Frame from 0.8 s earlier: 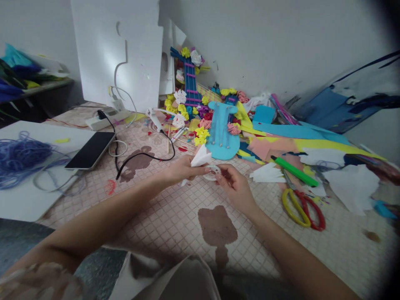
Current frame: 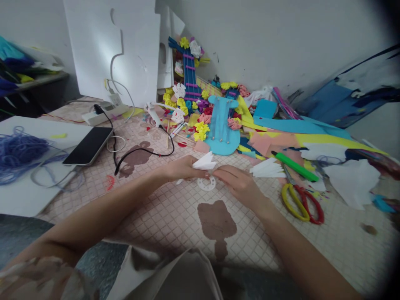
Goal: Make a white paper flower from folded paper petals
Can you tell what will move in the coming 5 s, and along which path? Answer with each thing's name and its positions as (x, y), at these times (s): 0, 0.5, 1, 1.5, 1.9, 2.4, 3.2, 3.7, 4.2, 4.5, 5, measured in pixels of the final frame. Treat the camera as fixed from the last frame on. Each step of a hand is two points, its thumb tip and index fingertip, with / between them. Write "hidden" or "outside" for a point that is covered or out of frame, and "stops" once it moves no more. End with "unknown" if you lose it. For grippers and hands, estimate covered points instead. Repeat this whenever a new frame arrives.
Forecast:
small clear tape roll: (207, 182) (207, 182) (207, 181) (208, 181) (216, 176) (205, 185) (205, 182) (210, 182) (212, 178) (201, 182) (206, 171)
left hand: (211, 177)/(201, 180) (212, 176)/(202, 179) (212, 176)/(205, 180) (211, 175)/(205, 179) (207, 172)/(196, 173) (203, 174)/(204, 176) (206, 173)/(204, 173) (201, 177)/(204, 171) (204, 165)/(201, 166) stops
right hand: (224, 178)/(211, 175) (222, 175)/(212, 174) (220, 178)/(212, 174) (222, 174)/(217, 175) (224, 173)/(219, 173) (211, 179)/(207, 182) (213, 181)/(208, 184) (216, 174)/(211, 178) (220, 174)/(214, 177) (211, 173)/(208, 177) (209, 165)/(207, 169)

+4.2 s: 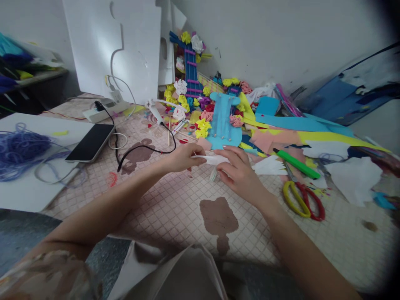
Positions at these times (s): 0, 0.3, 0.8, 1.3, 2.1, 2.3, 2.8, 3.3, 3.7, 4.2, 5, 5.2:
folded white paper petals: (209, 159) (208, 159) (203, 159) (202, 154) (199, 150) (198, 152) (197, 150) (203, 150) (207, 151) (205, 149) (206, 143) (207, 144)
small clear tape roll: (214, 175) (204, 178) (208, 167) (206, 166) (202, 165) (205, 168) (199, 166) (201, 164) (204, 165) (202, 163) (207, 154) (208, 154)
left hand: (206, 162)/(203, 163) (207, 163)/(206, 162) (206, 163)/(206, 163) (202, 157)/(207, 157) (200, 155)/(204, 155) (203, 161)/(204, 158) (199, 154)/(202, 156) (204, 153)/(200, 156) (205, 155)/(203, 158) (204, 151)/(200, 154) (205, 147)/(199, 150) (207, 145)/(200, 151)
right hand: (222, 171)/(217, 174) (214, 169)/(210, 173) (212, 162)/(210, 166) (214, 158)/(212, 163) (209, 154)/(209, 157) (207, 154)/(211, 158) (205, 150)/(206, 155) (211, 146)/(209, 143) (207, 151)/(209, 144) (223, 148)/(225, 145) (208, 155)/(217, 143) (208, 156)/(218, 142)

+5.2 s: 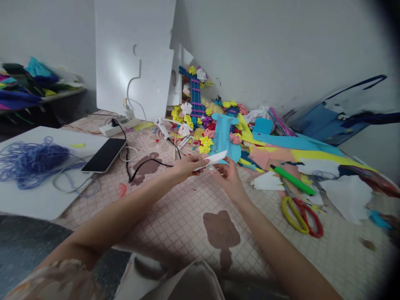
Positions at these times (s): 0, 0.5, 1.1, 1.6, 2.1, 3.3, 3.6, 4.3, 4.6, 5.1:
folded white paper petals: (211, 160) (208, 160) (209, 161) (206, 170) (204, 172) (212, 173) (213, 174) (209, 173) (206, 173) (209, 171)
small clear tape roll: (211, 168) (211, 168) (208, 173) (212, 177) (209, 179) (206, 182) (209, 183) (211, 174) (213, 172) (217, 170)
left hand: (211, 161)/(205, 166) (209, 160)/(207, 162) (211, 161)/(207, 164) (214, 166)/(209, 168) (212, 168)/(209, 169) (205, 174)/(210, 176) (207, 175)/(209, 178) (210, 175)/(208, 179) (209, 172)/(206, 176) (212, 170)/(209, 174)
right hand: (211, 171)/(220, 158) (212, 170)/(221, 157) (217, 171)/(232, 150) (215, 171)/(208, 165) (216, 173)/(207, 171) (216, 176)/(211, 174) (215, 175)/(212, 175) (220, 174)/(215, 174) (215, 176)/(214, 175) (220, 173)/(216, 175)

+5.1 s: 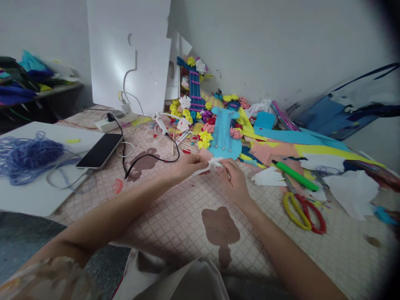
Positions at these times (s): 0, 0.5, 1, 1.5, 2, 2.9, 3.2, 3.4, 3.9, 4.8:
folded white paper petals: (208, 167) (213, 164) (212, 162) (209, 160) (210, 165) (203, 175) (206, 174) (207, 176) (210, 176) (204, 172)
small clear tape roll: (216, 165) (216, 168) (215, 168) (214, 166) (212, 171) (209, 184) (209, 184) (210, 185) (212, 184) (214, 174)
left hand: (211, 165)/(208, 170) (209, 167)/(208, 173) (210, 167)/(209, 170) (207, 160)/(205, 167) (212, 162)/(208, 167) (212, 170)/(207, 171) (209, 173)/(204, 176) (209, 175)/(203, 179) (206, 182)/(207, 185) (208, 171)/(209, 177)
right hand: (220, 168)/(215, 170) (218, 170)/(216, 175) (217, 169)/(214, 175) (215, 170)/(214, 176) (214, 170)/(210, 173) (213, 175)/(208, 175) (212, 176)/(209, 175) (212, 175)/(210, 174) (215, 175)/(214, 175) (215, 173)/(219, 180)

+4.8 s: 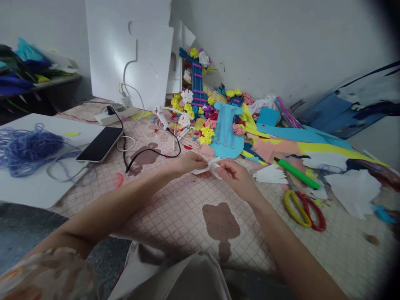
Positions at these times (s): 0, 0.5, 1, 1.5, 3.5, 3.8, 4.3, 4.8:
folded white paper petals: (206, 167) (210, 164) (209, 158) (211, 154) (221, 150) (223, 151) (223, 153) (224, 155)
red and yellow scissors: (301, 205) (301, 205) (301, 205) (301, 205) (307, 199) (317, 210) (267, 190) (262, 185)
left hand: (210, 167)/(210, 173) (214, 165)/(209, 172) (213, 157)/(210, 167) (209, 160)/(206, 162) (221, 157)/(216, 158) (222, 154)/(217, 159) stops
right hand: (217, 169)/(220, 176) (212, 176)/(218, 180) (214, 172)/(220, 176) (211, 173)/(216, 176) (301, 203)/(313, 196) (304, 212)/(308, 205) (255, 196)/(263, 183) (251, 190)/(258, 178)

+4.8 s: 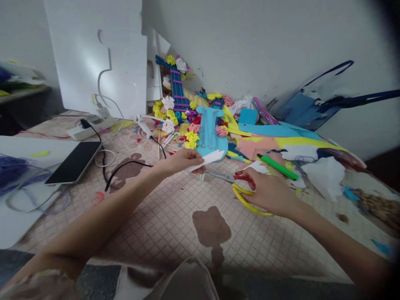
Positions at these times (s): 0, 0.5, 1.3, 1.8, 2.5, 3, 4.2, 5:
folded white paper petals: (208, 160) (207, 161) (205, 159) (205, 160) (204, 158) (203, 158) (193, 166) (201, 162)
red and yellow scissors: (243, 187) (242, 185) (250, 193) stops
left hand: (206, 162)/(202, 167) (206, 163)/(201, 167) (205, 162)/(203, 166) (204, 162)/(201, 167) (203, 162)/(202, 165) (203, 161)/(201, 164) (200, 160)/(200, 165) (198, 163)/(198, 163)
right hand: (237, 191)/(243, 178) (238, 189)/(241, 176) (219, 178)/(216, 175) (206, 173)/(203, 175) (205, 170)/(208, 172) (204, 171)/(208, 173) (206, 162)/(200, 161) (206, 164)/(204, 166)

